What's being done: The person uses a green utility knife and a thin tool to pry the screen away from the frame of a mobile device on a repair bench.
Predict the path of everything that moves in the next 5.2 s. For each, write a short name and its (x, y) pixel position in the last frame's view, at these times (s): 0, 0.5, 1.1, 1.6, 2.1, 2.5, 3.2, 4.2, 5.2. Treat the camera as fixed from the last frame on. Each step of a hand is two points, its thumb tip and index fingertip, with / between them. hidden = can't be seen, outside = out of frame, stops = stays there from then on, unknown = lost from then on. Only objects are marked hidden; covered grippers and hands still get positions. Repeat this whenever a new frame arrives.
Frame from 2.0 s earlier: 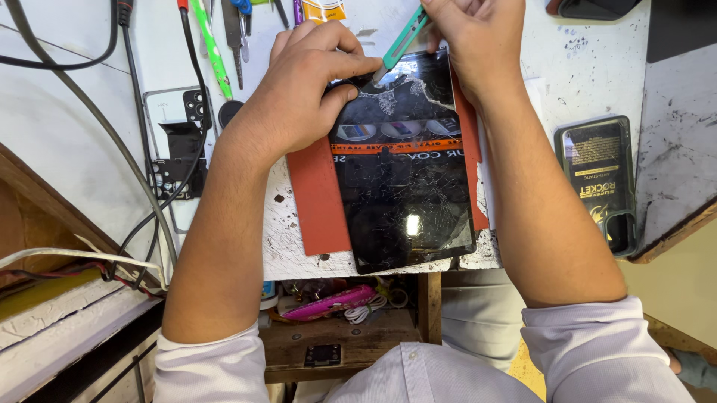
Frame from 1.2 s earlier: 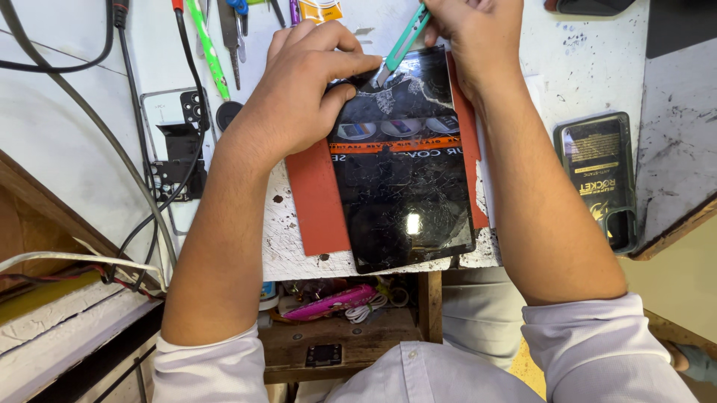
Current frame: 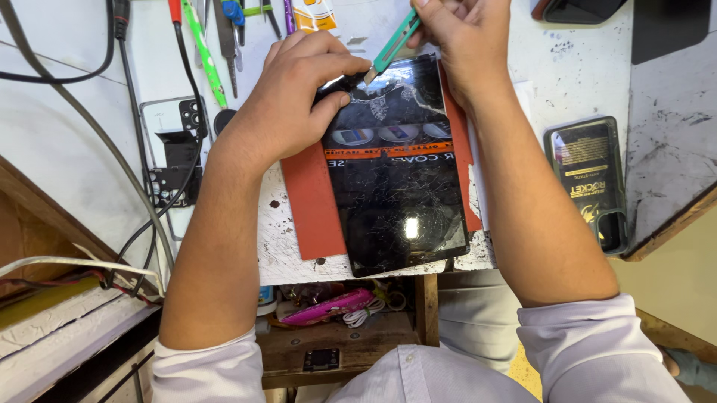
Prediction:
green utility knife: (399, 39) (406, 6) (406, 7) outside (407, 35) (401, 45) (407, 29) outside outside
left hand: (346, 100)/(365, 70) (339, 100)/(357, 64) (318, 101)/(339, 67) (337, 100)/(349, 69) (350, 102)/(367, 68) (350, 102)/(367, 73) (362, 98)/(365, 85) (361, 86)/(361, 81) (359, 72)/(352, 75)
right hand: outside outside outside outside outside/(431, 0) (403, 8)/(419, 3) outside outside outside

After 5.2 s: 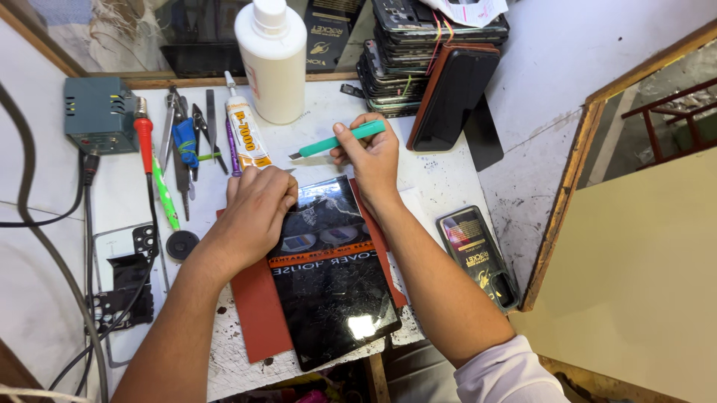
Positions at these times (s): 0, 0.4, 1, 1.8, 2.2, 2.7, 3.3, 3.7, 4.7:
green utility knife: (337, 141) (338, 143) (342, 138) (339, 137) (322, 138) (316, 141) (323, 157) (330, 166) (340, 167)
left hand: (294, 199)/(290, 201) (277, 186)/(282, 173) (276, 180)/(277, 175) (249, 172)/(256, 167) (241, 201)/(254, 182) (255, 203)/(255, 199) (265, 171)/(262, 172) (303, 217)/(299, 204) (310, 199)/(307, 197)
right hand: (339, 126)/(352, 126) (339, 129)/(353, 129) (339, 130)/(341, 131) (347, 127)/(345, 132) (330, 130)/(327, 133) (324, 131)/(322, 136) (331, 152)/(331, 148) (339, 159)/(344, 142) unknown

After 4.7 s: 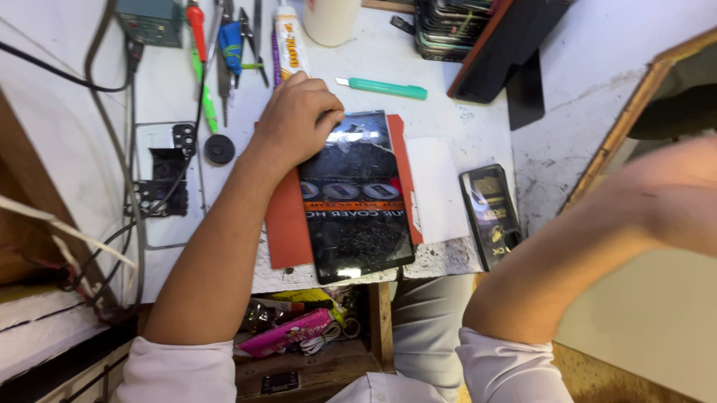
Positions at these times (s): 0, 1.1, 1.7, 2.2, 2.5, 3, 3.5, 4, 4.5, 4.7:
green utility knife: (383, 87) (383, 87) (383, 87) (383, 87) (362, 87) (365, 74) (352, 87) (366, 75) (367, 86) (369, 85)
left hand: (340, 115)/(337, 114) (305, 130)/(307, 119) (308, 132)/(312, 115) (320, 119)/(326, 115) (318, 114)/(319, 109) (312, 107)/(314, 98) (312, 103)/(308, 105) (313, 103)/(308, 107) (314, 105)/(313, 99) (316, 115)/(315, 111)

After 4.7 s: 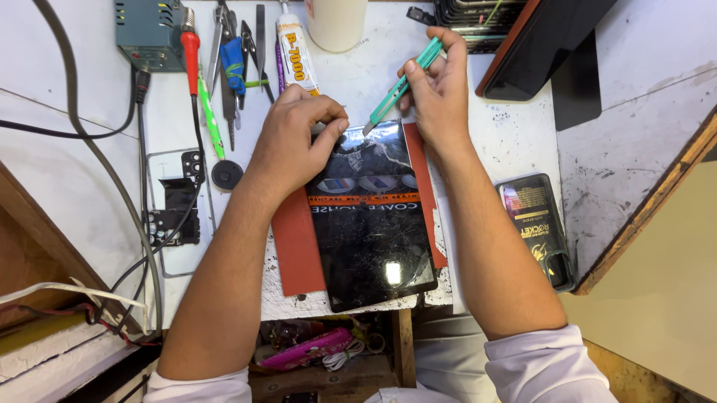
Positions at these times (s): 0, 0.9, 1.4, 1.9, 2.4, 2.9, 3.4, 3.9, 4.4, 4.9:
green utility knife: (403, 85) (404, 86) (398, 86) (404, 87) (403, 88) (401, 89) (397, 94) (393, 100) stops
left hand: (344, 124)/(343, 119) (345, 127)/(343, 124) (348, 129)/(346, 122) (362, 121)/(331, 55) (361, 134)/(341, 150) (360, 131)/(337, 153) (362, 133)/(341, 149) (358, 133)/(337, 152) stops

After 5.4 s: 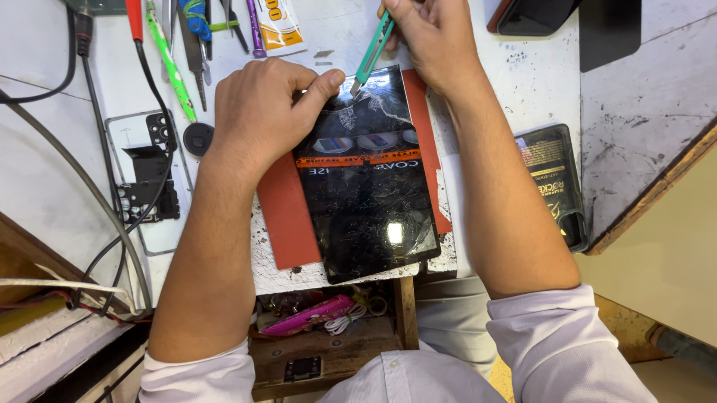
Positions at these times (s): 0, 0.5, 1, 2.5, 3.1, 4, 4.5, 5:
green utility knife: (378, 43) (380, 44) (381, 41) (397, 10) (390, 8) (396, 3) (399, 5) (397, 17)
left hand: (339, 78)/(318, 104) (342, 78)/(320, 104) (341, 78)/(323, 102) (364, 91)/(334, 94) (355, 103)/(335, 104) (343, 93)/(326, 109) (347, 87)/(331, 102) (309, 58)/(311, 56)
right hand: outside/(386, 4) outside/(389, 6) outside/(389, 10) outside outside outside outside outside

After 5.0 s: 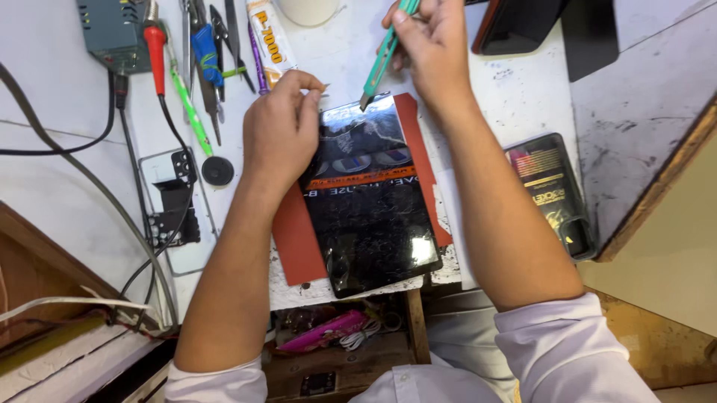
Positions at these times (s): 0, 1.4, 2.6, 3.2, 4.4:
green utility knife: (388, 49) (383, 72) (375, 76) (372, 80) (374, 50)
left hand: (311, 92)/(312, 90) (325, 103)/(320, 105) (341, 117)/(333, 119) (340, 119)/(333, 121) (340, 111)/(333, 108)
right hand: (399, 16)/outside (391, 30)/(386, 44) (387, 35)/(379, 48) (382, 40)/(375, 54) (376, 32)/outside

